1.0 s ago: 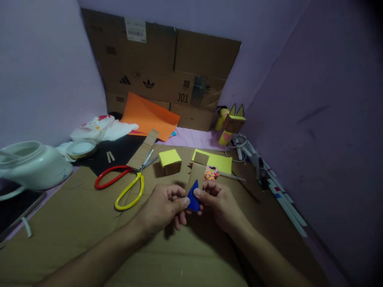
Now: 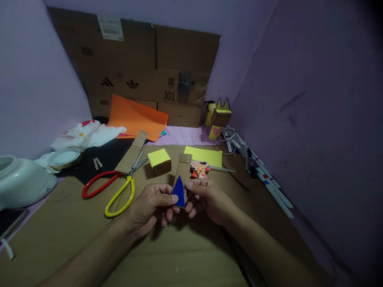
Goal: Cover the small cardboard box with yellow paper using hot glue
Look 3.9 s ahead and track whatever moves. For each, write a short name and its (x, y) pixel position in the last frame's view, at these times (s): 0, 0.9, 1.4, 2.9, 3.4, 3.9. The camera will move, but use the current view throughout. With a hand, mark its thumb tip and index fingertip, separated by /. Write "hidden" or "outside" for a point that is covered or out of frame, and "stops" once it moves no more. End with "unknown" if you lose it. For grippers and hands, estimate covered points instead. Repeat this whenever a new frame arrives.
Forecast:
blue triangle piece: (179, 194) (182, 195) (181, 197) (180, 198) (181, 201) (181, 196)
left hand: (181, 198)/(179, 201) (186, 198)/(182, 204) (184, 198)/(183, 203) (183, 201)/(177, 207) (181, 203)/(177, 211) (179, 203)/(175, 210)
right hand: (184, 184)/(183, 196) (178, 192)/(185, 193) (178, 195)/(185, 194) (177, 195)/(182, 198) (179, 194)/(184, 199) (180, 191)/(184, 196)

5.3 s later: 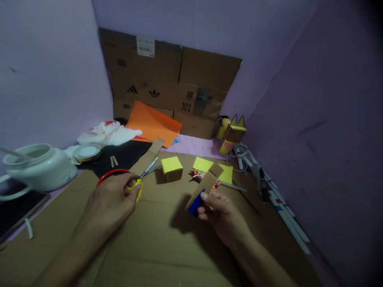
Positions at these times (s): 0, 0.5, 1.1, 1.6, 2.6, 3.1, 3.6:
blue triangle piece: (197, 204) (193, 205) (196, 203) (199, 201) (198, 201) (208, 197) (214, 195)
short cardboard strip: (205, 187) (202, 187) (204, 186) (207, 184) (207, 183) (219, 179) (228, 182)
left hand: (148, 190)/(148, 184) (188, 209)/(185, 216) (193, 208)/(191, 217) (120, 203)/(130, 186) unknown
right hand: (200, 194)/(202, 200) (195, 201)/(194, 202) (194, 206)/(194, 203) (198, 202)/(198, 200) (198, 201)/(197, 197) (208, 198)/(205, 191) (210, 198)/(209, 199)

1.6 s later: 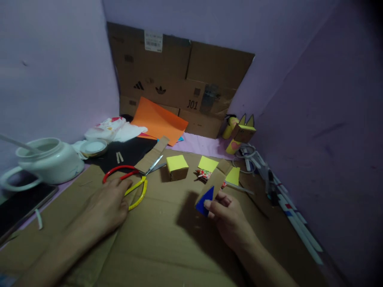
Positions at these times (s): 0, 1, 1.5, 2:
blue triangle piece: (205, 203) (204, 202) (215, 198) (221, 196)
short cardboard strip: (214, 185) (214, 184) (228, 181) (237, 184)
right hand: (204, 203)/(204, 201) (204, 202)/(202, 198) (215, 200)/(212, 193) (216, 199)/(216, 200)

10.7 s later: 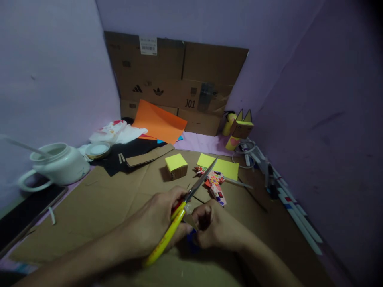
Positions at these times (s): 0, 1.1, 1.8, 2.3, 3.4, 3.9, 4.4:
blue triangle piece: (191, 238) (192, 200) (191, 197) (193, 197) (213, 189) (200, 198) (228, 186)
short cardboard strip: (190, 222) (185, 194) (184, 194) (186, 195) (203, 187) (189, 196) (214, 187)
scissors with red and yellow handles: (181, 207) (160, 189) (164, 186) (164, 186) (163, 189) (171, 197) hidden
left hand: (184, 229)/(190, 207) (182, 195)/(172, 179) (182, 196)/(175, 181) (187, 200)/(174, 180) (179, 190)/(176, 186) (191, 204)/(184, 190) unknown
right hand: (193, 243)/(199, 239) (191, 202)/(196, 199) (193, 211)/(192, 203) (195, 200)/(189, 198) (206, 190)/(207, 193) (191, 199)/(195, 207) (218, 186)/(218, 192)

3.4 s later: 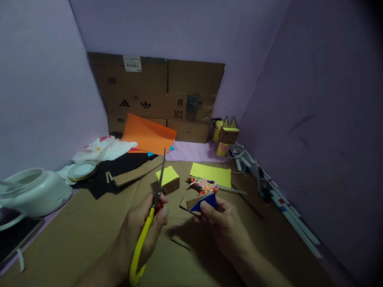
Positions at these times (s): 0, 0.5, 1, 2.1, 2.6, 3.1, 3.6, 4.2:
blue triangle piece: (206, 203) (193, 215) (220, 199) (182, 229) (181, 232) stops
short cardboard strip: (195, 203) (181, 214) (206, 201) hidden hidden hidden hidden hidden
scissors with red and yellow handles: (153, 210) (163, 218) hidden (129, 225) stops
left hand: (170, 209)/(167, 204) (184, 223)/(176, 208) unknown
right hand: (198, 206)/(200, 209) (184, 219)/(189, 226) (210, 200)/(211, 207) (182, 223)/(177, 219) (183, 226)/(179, 225) stops

